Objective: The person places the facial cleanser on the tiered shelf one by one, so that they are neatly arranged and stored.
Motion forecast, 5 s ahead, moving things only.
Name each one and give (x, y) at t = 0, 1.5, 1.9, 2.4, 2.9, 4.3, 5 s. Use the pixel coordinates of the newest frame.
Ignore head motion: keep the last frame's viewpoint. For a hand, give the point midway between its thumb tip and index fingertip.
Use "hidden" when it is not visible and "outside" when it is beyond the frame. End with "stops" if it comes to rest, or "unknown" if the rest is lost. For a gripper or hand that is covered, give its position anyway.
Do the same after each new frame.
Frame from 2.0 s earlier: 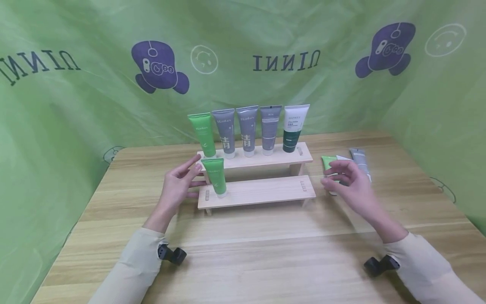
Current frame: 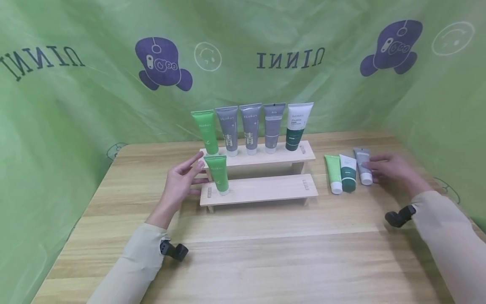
gray cleanser tube: (364, 166) (364, 164) (358, 159) (347, 159) (326, 166) (264, 171) (244, 169)
right hand: (370, 162) (367, 161) (361, 156) (350, 157) (329, 166) (266, 172) (246, 170)

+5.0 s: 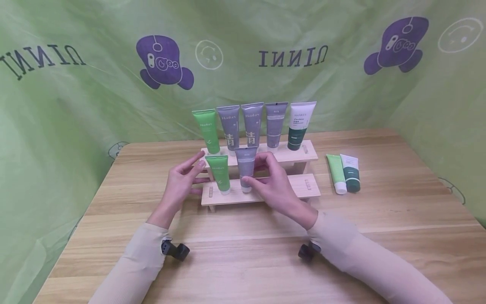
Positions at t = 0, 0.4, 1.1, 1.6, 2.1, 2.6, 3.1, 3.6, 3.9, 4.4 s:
right hand: (248, 170) (244, 173) (244, 174) (259, 178) (310, 173) (348, 169) (367, 162) (368, 160) (366, 160) (359, 164)

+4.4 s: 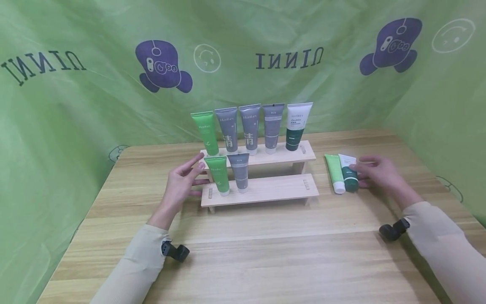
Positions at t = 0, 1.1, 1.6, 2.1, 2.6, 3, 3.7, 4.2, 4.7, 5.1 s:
white and dark green cleanser tube: (349, 173) (346, 172) (346, 172) (347, 171) (351, 171) (353, 169) (349, 163) (332, 165) (306, 171) (289, 173)
right hand: (357, 164) (351, 166) (351, 166) (353, 165) (357, 164) (359, 161) (356, 157) (339, 159) (314, 167) (295, 168)

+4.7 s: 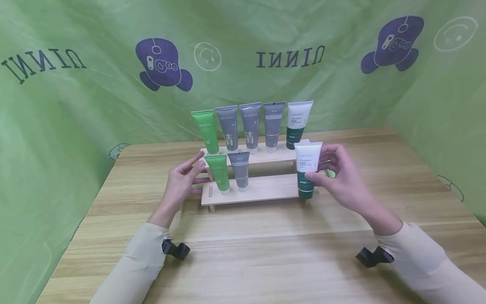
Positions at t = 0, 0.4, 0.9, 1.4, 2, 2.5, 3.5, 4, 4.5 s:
white and dark green cleanser tube: (307, 170) (289, 172) (274, 170) (267, 168) stops
right hand: (314, 165) (295, 167) (280, 166) (272, 165) (272, 166) (273, 166) (314, 168) (340, 162) (347, 158)

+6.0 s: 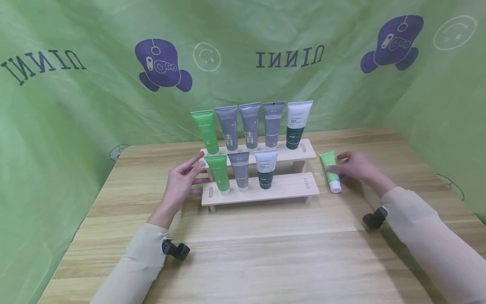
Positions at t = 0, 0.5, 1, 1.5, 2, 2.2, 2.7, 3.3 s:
light green cleanser tube: (331, 171) (330, 171) (332, 171) (334, 168) (327, 167) (324, 167) (309, 167) hidden
right hand: (334, 164) (331, 164) (334, 164) (334, 160) (329, 158) (326, 158) (311, 163) unknown

